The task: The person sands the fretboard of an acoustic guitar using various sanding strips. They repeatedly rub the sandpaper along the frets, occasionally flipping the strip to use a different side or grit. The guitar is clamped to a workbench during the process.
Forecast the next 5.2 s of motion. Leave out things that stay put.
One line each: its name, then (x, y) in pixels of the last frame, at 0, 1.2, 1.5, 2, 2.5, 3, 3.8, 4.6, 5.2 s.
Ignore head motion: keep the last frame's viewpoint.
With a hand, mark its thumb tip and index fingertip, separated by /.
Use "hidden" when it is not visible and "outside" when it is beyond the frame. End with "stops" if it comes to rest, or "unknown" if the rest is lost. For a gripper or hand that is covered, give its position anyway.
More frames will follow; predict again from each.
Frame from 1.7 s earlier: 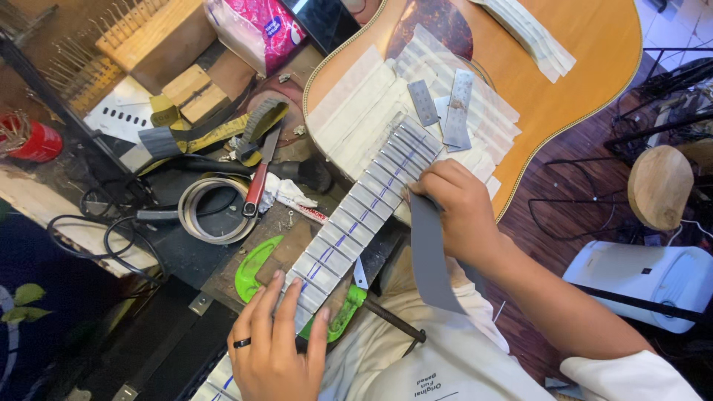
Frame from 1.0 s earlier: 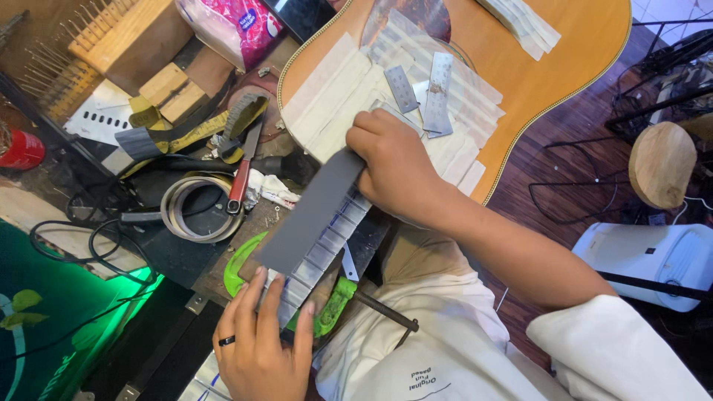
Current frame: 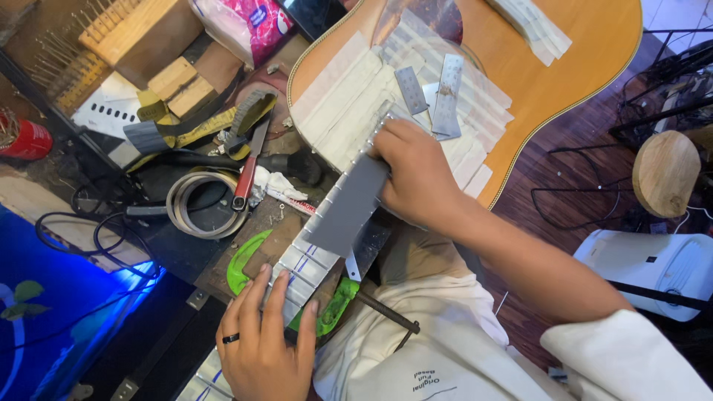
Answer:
gray and tan sandpaper strip: (349, 205) (374, 244) (354, 204) (578, 192) (582, 201) (627, 248) (595, 301) stops
left hand: (311, 302)/(285, 277) (312, 300)/(287, 275) (313, 302)/(287, 276) (407, 245)/(403, 219) (512, 192)/(516, 163) (534, 241)/(538, 225) (493, 255)/(496, 226) (497, 258)/(503, 230) (501, 260)/(507, 236)
right hand: (398, 177)/(386, 168) (407, 185)/(405, 185) (400, 181)/(398, 173) (461, 188)/(467, 196) (513, 192)/(513, 205) (570, 245)/(559, 245) (538, 261)/(547, 258) (534, 264)/(544, 262) (534, 265)/(541, 260)

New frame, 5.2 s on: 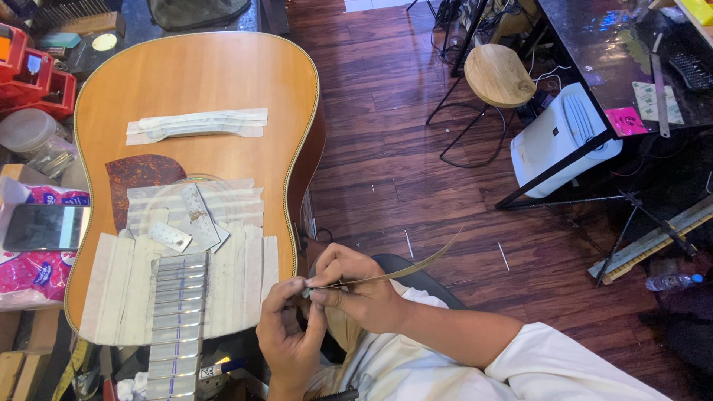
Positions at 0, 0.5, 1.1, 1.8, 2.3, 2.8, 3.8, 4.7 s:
gray and tan sandpaper strip: (397, 273) (393, 272) (392, 252) (382, 246) (377, 244) (373, 247) (385, 251) (383, 255)
left hand: (316, 300)/(297, 284) (317, 300)/(300, 284) (320, 306)/(309, 294) (324, 307)/(310, 288) (326, 304)/(308, 280) (322, 308)/(293, 279) (310, 308)/(304, 297) (310, 311)/(306, 304)
right hand: (314, 296)/(312, 289) (314, 292)/(311, 289) (316, 299)/(317, 292) (318, 296)/(325, 297) (317, 296)/(324, 297) (315, 298)/(317, 295) (316, 296)/(313, 294) (317, 304)/(312, 301)

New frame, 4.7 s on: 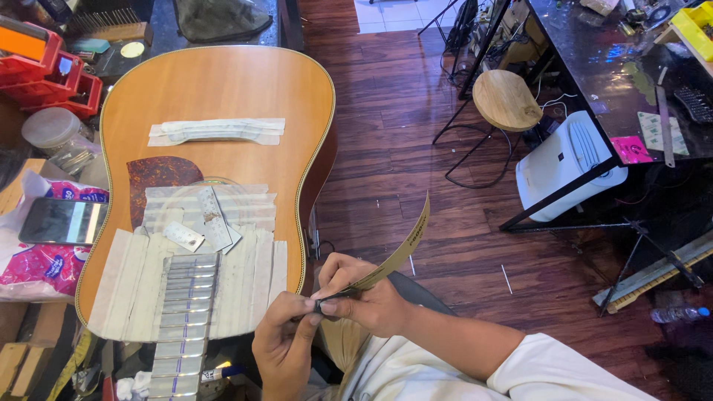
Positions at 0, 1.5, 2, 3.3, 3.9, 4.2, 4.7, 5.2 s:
gray and tan sandpaper strip: (391, 263) (359, 251) (360, 265) (281, 273) (243, 284) (252, 274) (250, 346) (182, 362)
left hand: (317, 315)/(313, 307) (301, 319)/(277, 303) (290, 314)/(235, 296) outside (203, 388)/(149, 378) (203, 386)/(147, 382) (190, 389)/(140, 386) (191, 393)/(140, 387)
right hand: (325, 306)/(320, 303) (289, 299)/(288, 292) (277, 303)/(272, 294) (215, 332)/(206, 326) (186, 328)/(188, 322) (199, 316)/(197, 312) (192, 320)/(201, 315) (152, 322)/(157, 322)

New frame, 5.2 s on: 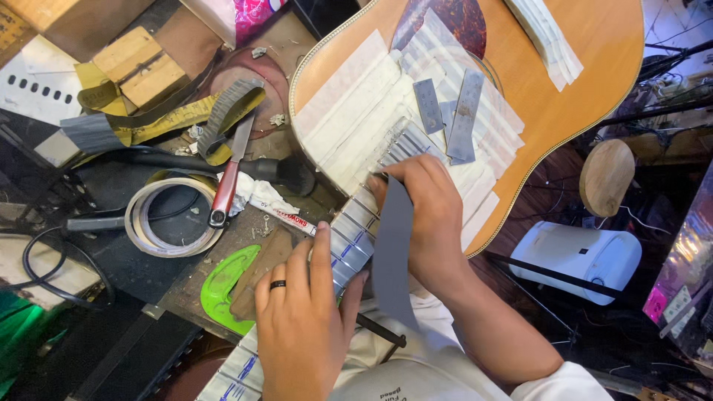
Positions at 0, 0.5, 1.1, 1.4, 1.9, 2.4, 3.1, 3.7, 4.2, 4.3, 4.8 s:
gray and tan sandpaper strip: (392, 247) (430, 239) (516, 218) (428, 228) (490, 244) (492, 221) (466, 259) (478, 242) (405, 191) (369, 214) (429, 232)
right hand: (380, 178)/(388, 184) (392, 191)/(407, 197) (408, 204)/(420, 208) (398, 202)/(416, 207) (408, 205)/(427, 212) (401, 198)/(416, 205) (408, 204)/(425, 219) (403, 198)/(417, 207) (392, 190)/(398, 186) (390, 195)/(396, 189) (402, 204)/(421, 212)

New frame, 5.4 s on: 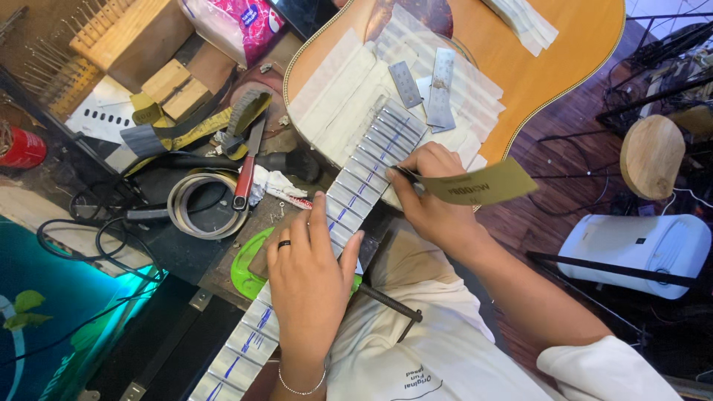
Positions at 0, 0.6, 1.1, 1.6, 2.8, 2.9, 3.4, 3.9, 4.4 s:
gray and tan sandpaper strip: (468, 186) (389, 173) (369, 185) (342, 188) (462, 208) (422, 210) (467, 193) (452, 194) (469, 181)
right hand: (391, 171)/(402, 177) (376, 162)/(382, 162) (380, 166)/(385, 162) (390, 184)/(385, 163) (398, 179)/(408, 184) (389, 173)/(400, 176) (396, 176)/(407, 182) (392, 176)/(406, 180) (397, 178)/(410, 185)

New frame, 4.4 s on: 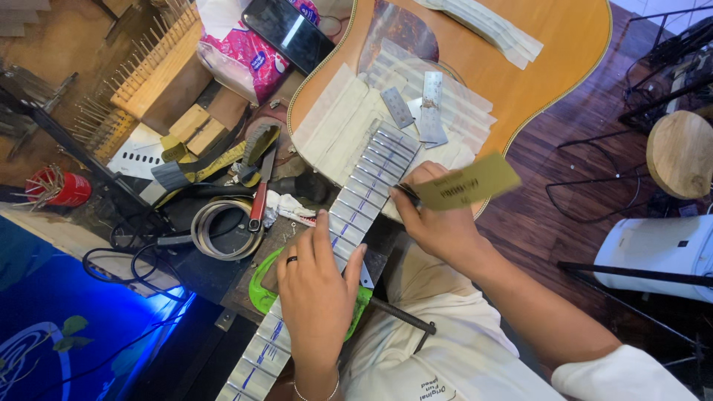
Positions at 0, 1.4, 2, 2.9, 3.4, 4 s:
gray and tan sandpaper strip: (459, 186) (388, 260) (336, 225) (324, 224) (355, 234) (367, 250)
left hand: (362, 247)/(323, 215) (364, 243)/(324, 212) (363, 244)/(329, 228) (365, 244)/(325, 213) (359, 248)/(324, 225) (362, 251)/(326, 214)
right hand: (391, 189)/(403, 194) (398, 188)/(402, 182) (389, 181)/(379, 173) (388, 183)/(375, 171) (395, 184)/(386, 176) (398, 188)/(390, 182)

